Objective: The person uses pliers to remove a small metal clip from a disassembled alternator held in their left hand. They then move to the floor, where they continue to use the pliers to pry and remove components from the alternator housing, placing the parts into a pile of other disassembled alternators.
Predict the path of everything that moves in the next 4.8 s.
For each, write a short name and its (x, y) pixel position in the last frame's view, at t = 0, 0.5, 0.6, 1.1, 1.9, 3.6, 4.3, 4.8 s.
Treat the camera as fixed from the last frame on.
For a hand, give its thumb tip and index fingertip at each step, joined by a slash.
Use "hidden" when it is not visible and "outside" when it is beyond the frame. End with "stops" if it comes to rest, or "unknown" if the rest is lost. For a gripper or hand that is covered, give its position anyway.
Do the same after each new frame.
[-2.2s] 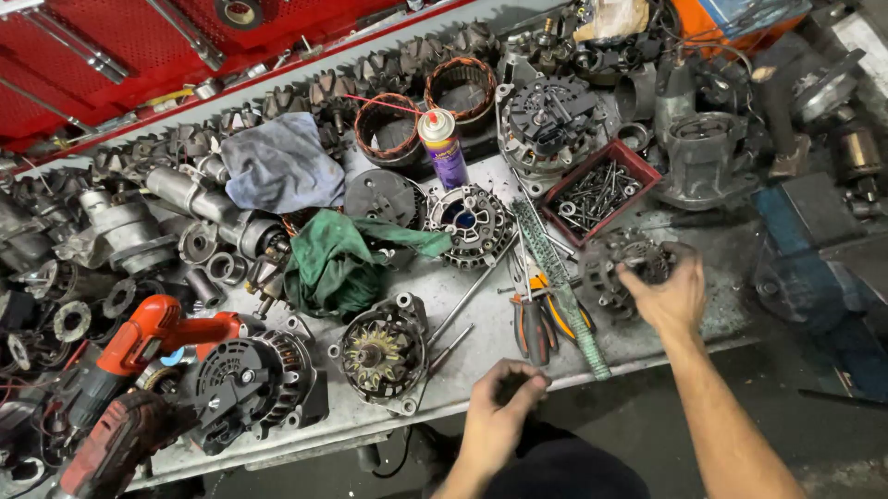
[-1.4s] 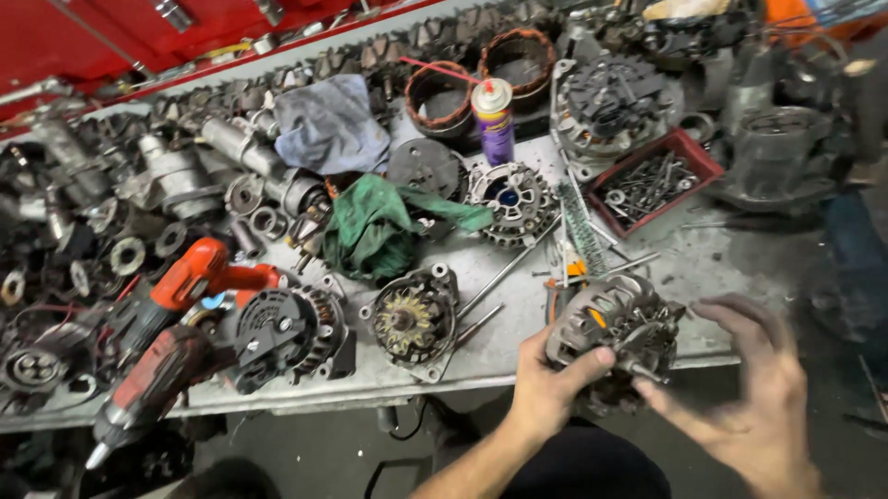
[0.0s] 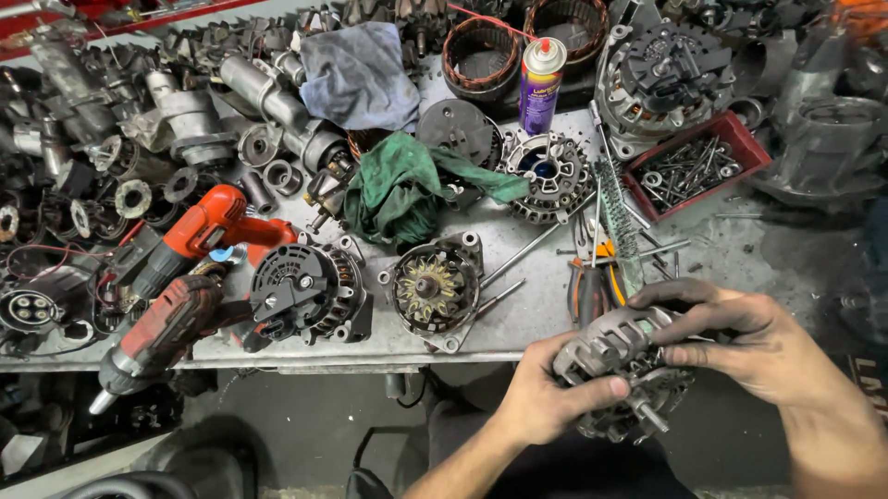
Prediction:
grey alternator housing with protruding stud: (624, 371) (626, 377) (625, 378) (612, 378) (616, 390) (580, 370) (590, 372) (579, 402)
left hand: (621, 392)/(621, 353) (621, 387)/(624, 344) (623, 389)/(622, 352) (609, 389)/(608, 362) (598, 385)/(600, 354) (553, 368)/(562, 339) (554, 358)/(562, 344) (541, 376)/(561, 369)
right hand: (675, 362)/(662, 340) (673, 365)/(661, 347) (670, 372)/(660, 354) (659, 375)/(645, 357) (734, 318)/(722, 319) (862, 379)/(866, 359) (664, 360)/(646, 349) (647, 333)/(661, 316)

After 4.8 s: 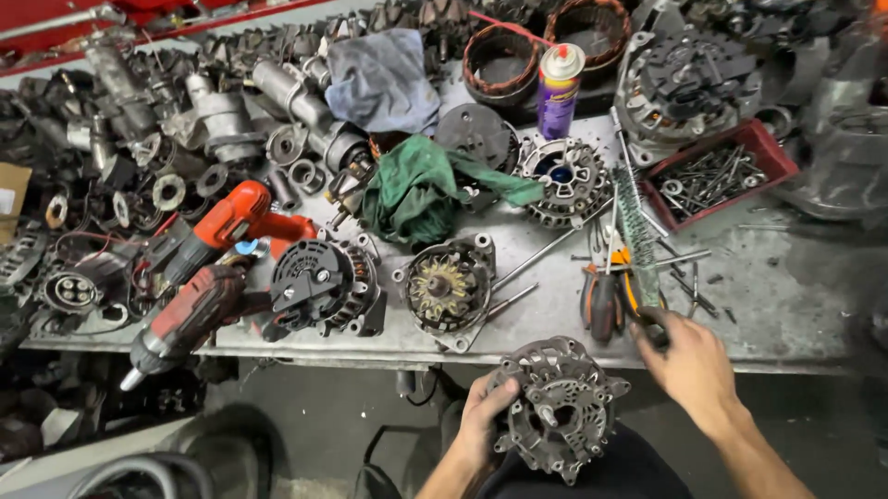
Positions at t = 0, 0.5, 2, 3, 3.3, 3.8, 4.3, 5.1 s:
grey alternator housing with protruding stud: (555, 408) (560, 398) (543, 401) (554, 381) stops
long-nose pliers with orange and black handles: (594, 274) (604, 268) (599, 289) (736, 337) (676, 378) (639, 425) (632, 438) (680, 455)
left hand: (515, 380)/(537, 371) (512, 381)/(539, 366) (485, 382)/(526, 358) (500, 382)/(533, 360) (525, 386)/(543, 365) (549, 401)/(550, 384) (559, 418)/(553, 393) (560, 415)/(550, 400)
right hand: (631, 331)/(647, 312) (624, 308)/(636, 301) (686, 330)/(676, 325) (812, 396)/(782, 387) (755, 426)/(736, 383) (733, 488)/(700, 461) outside/(695, 486) outside/(732, 471)

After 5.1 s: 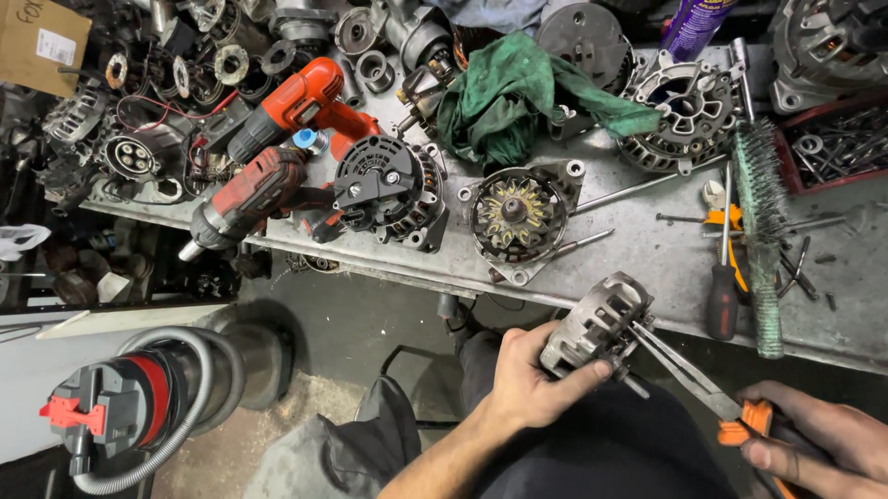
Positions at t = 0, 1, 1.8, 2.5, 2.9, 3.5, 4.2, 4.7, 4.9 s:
grey alternator housing with protruding stud: (597, 330) (591, 333) (581, 324) (581, 338) (570, 340) (583, 338) (574, 326) (579, 336) (594, 351)
long-nose pliers with orange and black handles: (735, 414) (704, 420) (686, 401) (712, 388) (731, 386) (729, 348) (722, 316) (767, 353) (770, 372)
left hand: (604, 369)/(589, 350) (597, 381)/(571, 361) (588, 368)/(566, 352) (562, 340)/(564, 325) (537, 321)/(557, 304) (546, 325)/(570, 304) (564, 333)/(568, 320) (556, 332)/(572, 314) (547, 320)/(587, 301)
right hand: (752, 451)/(739, 410) (719, 466)/(690, 419) (694, 434)/(686, 381) (740, 423)/(702, 379) (782, 415)/(751, 360) (748, 376)/(721, 325) (783, 319)/(715, 292) (764, 366)/(738, 327) (752, 389)/(753, 338)

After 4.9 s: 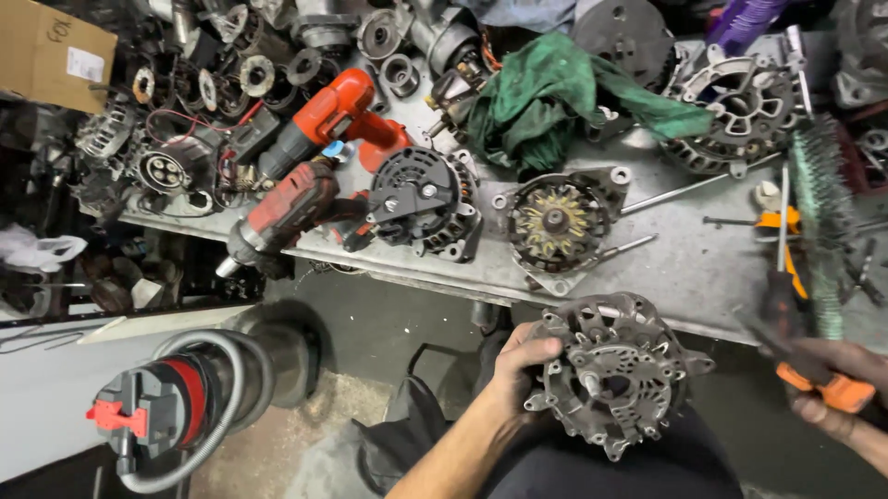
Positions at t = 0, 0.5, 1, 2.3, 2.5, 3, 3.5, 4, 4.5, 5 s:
grey alternator housing with protruding stud: (613, 374) (603, 356) (583, 381) (560, 391) (575, 417) (576, 412) (559, 409) (564, 411) (573, 409) (576, 402)
long-nose pliers with orange and black handles: (816, 380) (748, 415) (718, 470) (699, 462) (732, 460) (734, 491) (694, 430) (706, 463) (702, 479) (710, 420)
left hand: (560, 348)/(598, 326) (581, 379)/(595, 344) (584, 435)/(574, 410) (530, 400)/(547, 371) (520, 392)/(556, 364) (514, 370)/(560, 358) (507, 374)/(547, 361) (519, 387)/(551, 364) (569, 414)/(571, 397) (588, 426)/(578, 410)
right hand: (801, 401)/(788, 346) (765, 445)/(734, 417) (797, 495)/(781, 461) outside/(654, 434) outside/(684, 448) outside/(696, 498) (710, 471)/(682, 403) (714, 494)/(672, 443) (677, 460)/(686, 442) (685, 419)/(699, 400)

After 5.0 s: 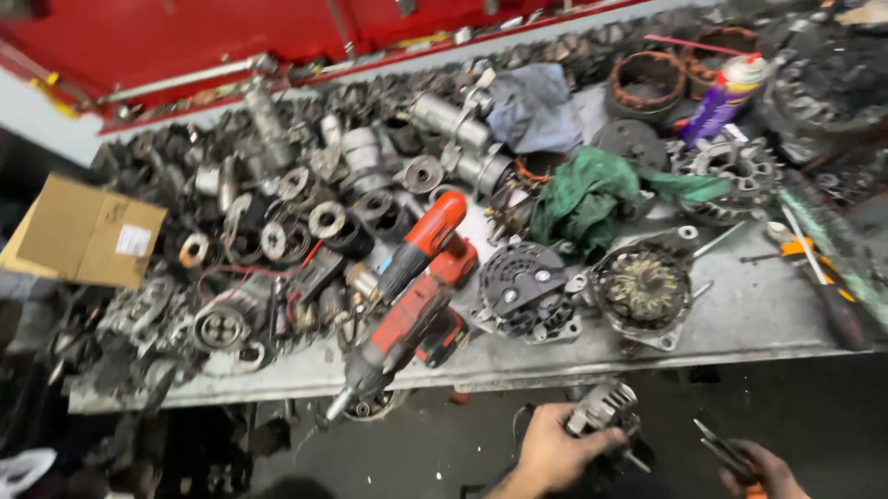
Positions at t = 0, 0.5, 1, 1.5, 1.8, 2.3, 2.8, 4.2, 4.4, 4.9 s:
grey alternator housing with protruding stud: (605, 420) (702, 341) (779, 374) (796, 381) outside outside outside outside outside outside
long-nose pliers with orange and black handles: (742, 471) (845, 426) outside outside outside outside outside outside outside outside
left hand: (619, 441)/(608, 430) (689, 348)/(673, 345) (766, 365)/(760, 353) (784, 333)/(783, 342) outside outside outside outside outside outside
right hand: (718, 472)/(728, 450) (815, 437)/(870, 418) outside outside outside outside outside outside outside outside

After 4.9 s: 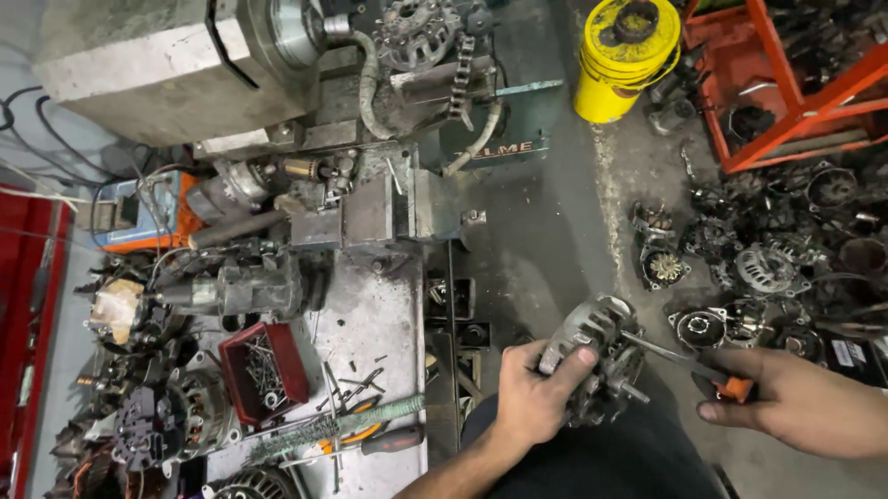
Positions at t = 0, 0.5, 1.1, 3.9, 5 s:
grey alternator housing with protruding stud: (594, 360) (586, 355) (648, 360) (645, 339) (679, 324)
long-nose pliers with orange and black handles: (721, 380) (796, 463) (785, 485) (702, 338) (717, 287)
left hand: (591, 354)/(587, 372) (570, 335)/(575, 350) (629, 329)/(625, 343) (639, 332)/(637, 331) (698, 333)/(685, 326)
right hand: (706, 409)/(705, 371) (776, 476)/(787, 451) (772, 491)/(778, 471) (693, 335)/(699, 330) (727, 306)/(716, 290)

